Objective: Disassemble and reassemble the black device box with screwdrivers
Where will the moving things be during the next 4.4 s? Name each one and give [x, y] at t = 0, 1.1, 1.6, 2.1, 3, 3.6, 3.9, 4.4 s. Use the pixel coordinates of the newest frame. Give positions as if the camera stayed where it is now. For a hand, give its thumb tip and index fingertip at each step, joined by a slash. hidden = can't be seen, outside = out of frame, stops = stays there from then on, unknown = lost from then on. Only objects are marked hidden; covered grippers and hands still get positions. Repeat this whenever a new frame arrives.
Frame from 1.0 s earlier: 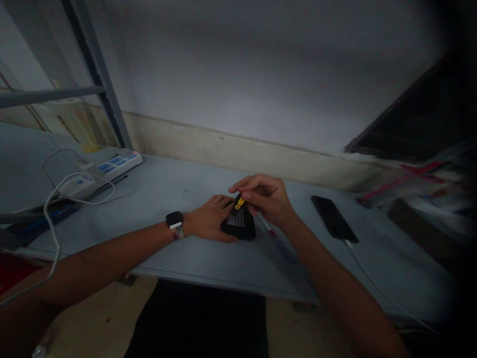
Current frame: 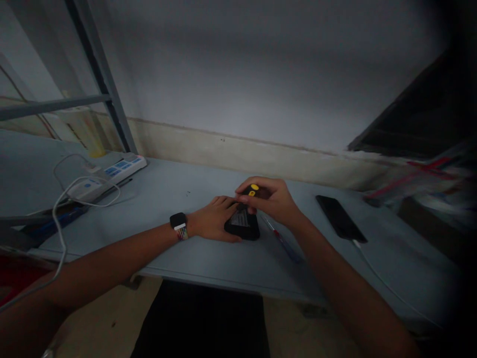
black and yellow screwdriver: [249, 195] [217, 175] [259, 181] [262, 189] stops
tiny black screw: [188, 196] [189, 187] [228, 189] [234, 196] [234, 197] stops
left hand: [242, 244]/[248, 208] [245, 245]/[250, 207] [245, 237]/[248, 209] [235, 202]/[232, 200] [233, 200]/[229, 200] stops
right hand: [238, 200]/[239, 193] [214, 171]/[216, 168] [271, 173]/[267, 174] [274, 181]/[269, 181] [272, 182]/[270, 181] [272, 182]/[269, 181] [272, 183]/[270, 179] [279, 181]/[277, 179]

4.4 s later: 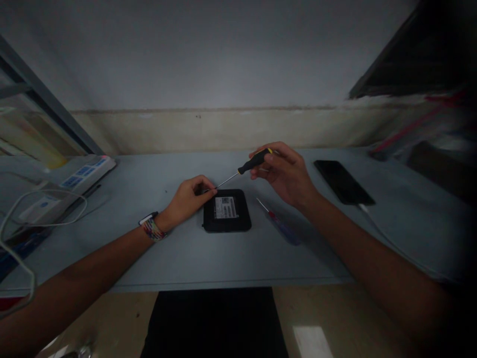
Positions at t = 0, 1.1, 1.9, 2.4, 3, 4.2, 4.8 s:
black and yellow screwdriver: [247, 166] [245, 169] [261, 167] [264, 183] [257, 188] [255, 196] [252, 195]
tiny black screw: [216, 188] [216, 190] [229, 199] [244, 216] [243, 216] [243, 217] hidden
left hand: [217, 191]/[213, 191] [216, 192]/[213, 192] [220, 203]/[220, 193] [225, 216]/[235, 216] [227, 223]/[238, 218] stops
right hand: [262, 155]/[261, 152] [258, 161]/[260, 155] [280, 150]/[276, 148] [275, 171]/[273, 161] [261, 180]/[262, 168] [256, 198]/[255, 181] [258, 187]/[247, 170]

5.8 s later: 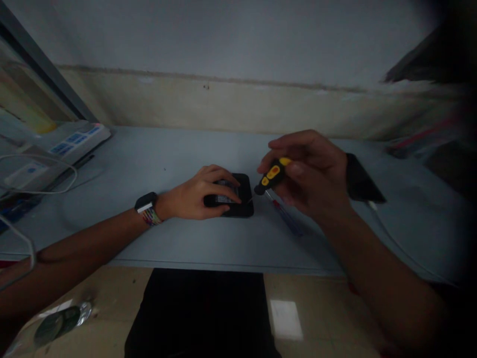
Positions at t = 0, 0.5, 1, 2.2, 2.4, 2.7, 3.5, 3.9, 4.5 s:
right hand: [283, 164]/[275, 151] [289, 159]/[275, 144] [277, 170]/[279, 143] [271, 173]/[281, 159] [291, 158]/[275, 154] [275, 167]/[282, 161] [279, 162]/[272, 162] [290, 159]/[271, 157] [278, 163]/[264, 162]

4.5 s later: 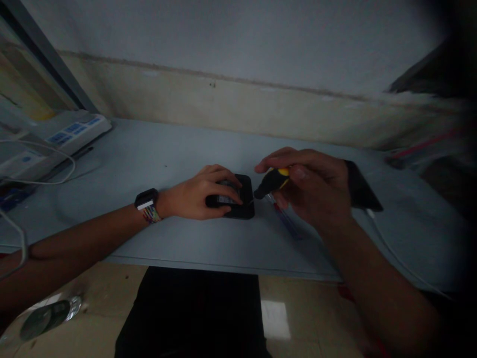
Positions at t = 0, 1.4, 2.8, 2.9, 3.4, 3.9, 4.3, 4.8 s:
black and yellow screwdriver: [265, 187] [273, 183] [193, 157] [191, 157] [188, 156] [200, 151] [252, 141] [261, 141]
tiny black screw: [165, 165] [165, 165] [165, 165] [165, 165] [165, 166] [172, 162] [212, 148] [219, 146]
left hand: [229, 208]/[242, 205] [230, 208]/[243, 205] [233, 218]/[250, 204] [233, 217]/[250, 203] [235, 215]/[248, 202] [234, 216]/[251, 203] [230, 219]/[249, 206] [211, 162]/[210, 156]
right hand: [287, 166]/[273, 164] [286, 166]/[290, 155] [196, 158]/[195, 148] [193, 159]/[192, 148] [191, 157]/[193, 146] [203, 151]/[206, 142] [263, 136]/[262, 133] [275, 134]/[272, 135]

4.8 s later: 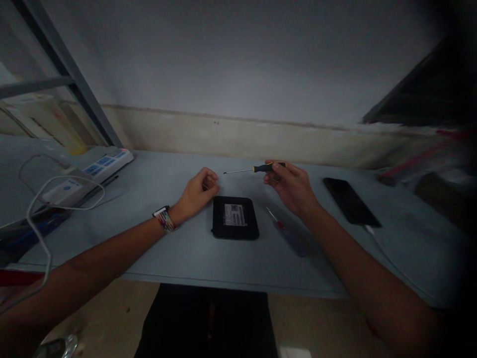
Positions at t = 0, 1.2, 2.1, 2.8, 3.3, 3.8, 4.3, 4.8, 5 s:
black and yellow screwdriver: [260, 169] [256, 173] [258, 176] [257, 174] [257, 174] [257, 173] [258, 173] [260, 175] [257, 180]
tiny black screw: [224, 173] [222, 181] [224, 188] [224, 188] [224, 188] [225, 189] [226, 188] [229, 192] [230, 197]
left hand: [219, 186]/[217, 181] [223, 184]/[220, 186] [222, 189]/[224, 190] [222, 189]/[224, 190] [223, 189]/[224, 190] [223, 189]/[224, 190] [224, 192]/[225, 190] [219, 190]/[227, 191] [220, 195]/[228, 195]

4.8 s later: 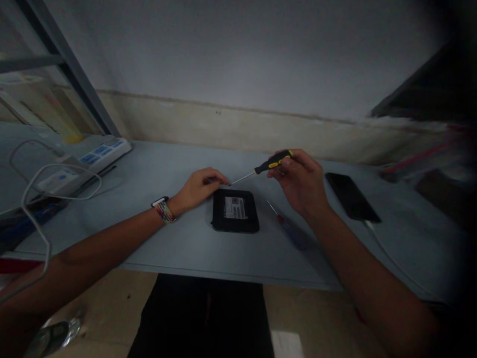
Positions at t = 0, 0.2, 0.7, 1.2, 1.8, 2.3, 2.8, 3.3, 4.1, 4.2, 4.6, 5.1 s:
black and yellow screwdriver: [263, 167] [260, 172] [262, 171] [262, 171] [264, 171] [264, 171] [263, 172] [264, 171] [257, 175] [256, 175] [254, 175] [249, 172]
left hand: [220, 183]/[228, 184] [221, 187]/[229, 188] [223, 189]/[230, 190] [228, 190]/[228, 192] [229, 193]/[229, 194] [229, 194]/[230, 194] [230, 195]/[229, 195] [221, 193]/[230, 193] stops
right hand: [279, 159]/[281, 157] [273, 164]/[276, 157] [274, 164]/[276, 155] [277, 161]/[279, 156] [276, 161]/[279, 155] [279, 163]/[281, 155] [278, 163]/[280, 155] [279, 163]/[281, 155] [268, 169]/[271, 158] [267, 170]/[270, 158] [264, 170]/[266, 160] [256, 166]/[260, 155]

